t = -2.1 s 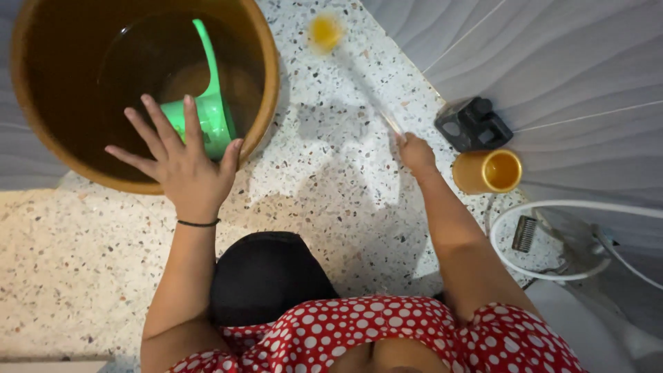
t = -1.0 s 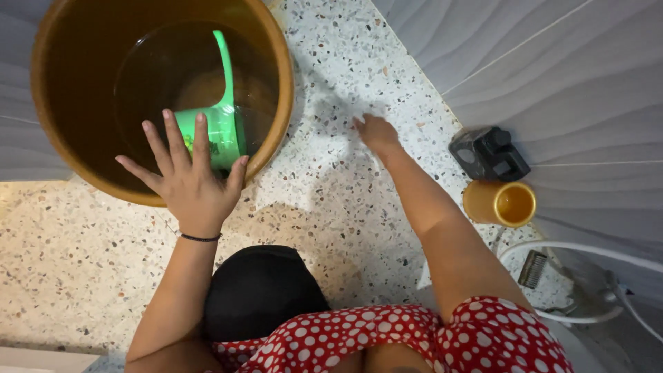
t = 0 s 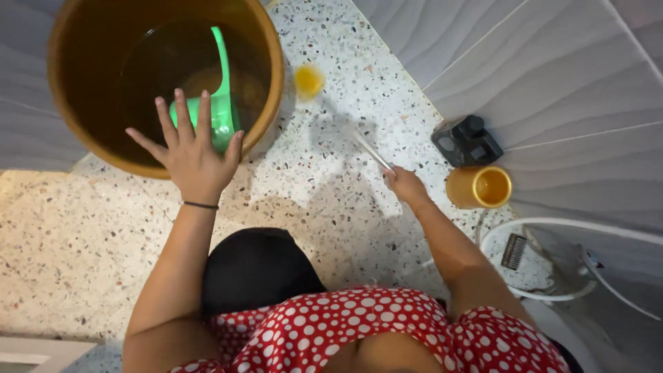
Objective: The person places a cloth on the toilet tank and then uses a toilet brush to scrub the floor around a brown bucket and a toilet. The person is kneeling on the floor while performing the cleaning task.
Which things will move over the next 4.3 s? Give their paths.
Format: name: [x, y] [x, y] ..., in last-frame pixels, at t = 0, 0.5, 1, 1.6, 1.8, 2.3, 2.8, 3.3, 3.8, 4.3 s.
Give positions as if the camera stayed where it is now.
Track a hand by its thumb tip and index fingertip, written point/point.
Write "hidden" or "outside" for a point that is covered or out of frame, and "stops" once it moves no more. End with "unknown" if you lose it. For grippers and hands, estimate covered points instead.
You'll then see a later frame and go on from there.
yellow toilet brush with metal handle: [355, 135] [403, 118] [351, 155] [367, 145] [347, 167] [369, 141] [343, 188] [389, 121] [366, 149] [381, 132]
left hand: [241, 125]/[205, 90] [234, 128]/[203, 98] [225, 126]/[198, 107] [231, 125]/[201, 98] [232, 123]/[204, 100] [233, 125]/[211, 98] [233, 122]/[209, 101] stops
right hand: [391, 169]/[396, 170] [412, 171]/[411, 169] [396, 183]/[402, 182] [401, 190]/[405, 184] [396, 192]/[401, 189] [401, 189]/[409, 192] [398, 198]/[405, 188] [409, 177]/[409, 180] [409, 181]/[412, 178] [405, 181]/[409, 184]

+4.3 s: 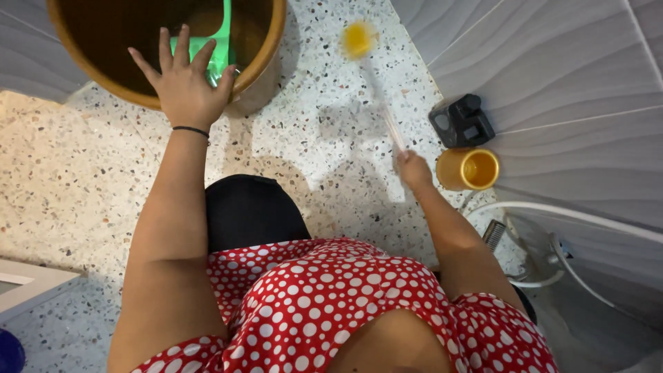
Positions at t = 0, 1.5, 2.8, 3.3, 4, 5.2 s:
yellow toilet brush with metal handle: [382, 104] [324, 46] [383, 142] [410, 129] [409, 99] [349, 89]
left hand: [236, 64]/[211, 41] [298, 74]/[298, 11] [272, 72]/[289, 13] [265, 65]/[285, 11] [268, 69]/[286, 12] [272, 72]/[296, 16]
right hand: [399, 156]/[403, 160] [358, 81]/[365, 89] [409, 183]/[414, 187] [428, 176]/[433, 186] [417, 154]/[419, 163] [389, 127]/[394, 132]

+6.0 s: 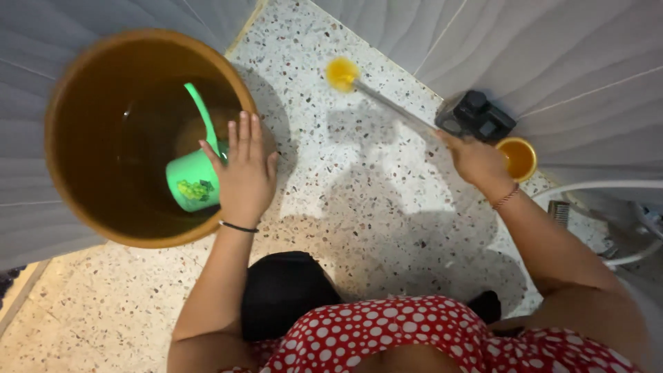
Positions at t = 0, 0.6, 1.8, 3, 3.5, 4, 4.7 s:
yellow toilet brush with metal handle: [394, 106] [324, 66] [376, 155] [315, 238] [290, 246] [370, 189] [362, 175]
left hand: [274, 156]/[254, 116] [277, 157]/[258, 118] [278, 185]/[276, 163] [315, 239]/[317, 235] [199, 266]/[189, 263] [230, 209]/[189, 185] [229, 174]/[186, 147]
right hand: [453, 147]/[438, 134] [372, 103]/[362, 85] [428, 194]/[422, 180] [373, 252]/[375, 249] [347, 252]/[342, 240] [427, 202]/[436, 193] [414, 189]/[420, 181]

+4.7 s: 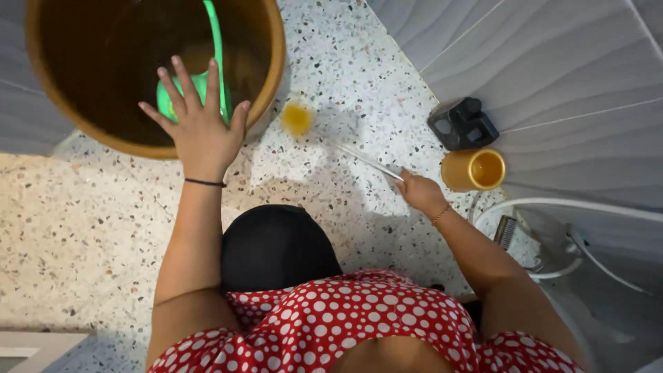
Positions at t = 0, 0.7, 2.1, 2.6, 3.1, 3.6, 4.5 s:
yellow toilet brush with metal handle: [354, 153] [349, 162] [363, 122] [361, 102] [367, 123] [405, 123] [370, 161]
left hand: [248, 101]/[210, 60] [250, 104]/[217, 67] [246, 107]/[221, 72] [245, 108]/[219, 72] [245, 106]/[219, 72] [244, 105]/[221, 74] [240, 105]/[218, 80]
right hand: [400, 176]/[405, 171] [398, 180]/[405, 175] [403, 157]/[409, 157] [391, 147]/[395, 145] [401, 161]/[405, 160] [419, 177]/[423, 179] [413, 192]/[426, 194]

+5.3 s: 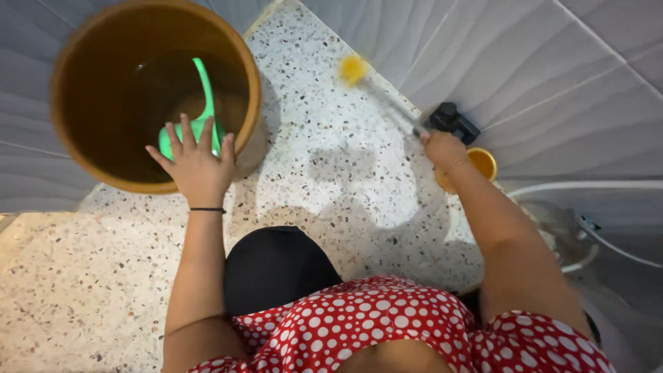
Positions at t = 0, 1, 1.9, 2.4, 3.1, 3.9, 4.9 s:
yellow toilet brush with metal handle: [393, 106] outside [261, 19] [261, 19] [282, 4] [334, 111] [342, 132]
left hand: [234, 137]/[214, 119] [240, 138]/[218, 117] [226, 112]/[200, 72] [304, 55]/[294, 36] [271, 33]/[266, 34] [324, 101]/[289, 101] [281, 60]/[254, 32]
right hand: [421, 140]/[429, 145] outside [359, 169]/[359, 153] [359, 147]/[359, 130] [357, 145]/[359, 130] [365, 167]/[356, 150] [386, 171]/[381, 154]

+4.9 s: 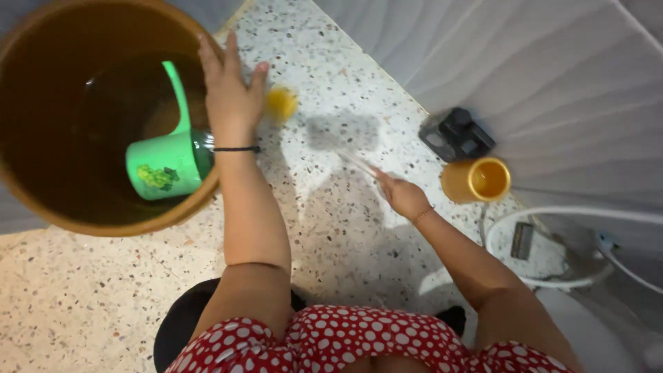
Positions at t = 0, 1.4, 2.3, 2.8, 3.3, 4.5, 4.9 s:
yellow toilet brush with metal handle: [337, 148] [367, 107] [402, 176] [419, 185] [416, 196] [470, 26] [474, 16]
left hand: [263, 66]/[230, 33] [241, 125]/[226, 88] [264, 140]/[246, 97] [266, 142]/[248, 100] stops
right hand: [385, 183]/[379, 164] [397, 155]/[391, 136] [449, 211]/[448, 207] [448, 225]/[442, 204] [464, 226]/[463, 222] [469, 106]/[469, 83] [475, 98]/[478, 69]

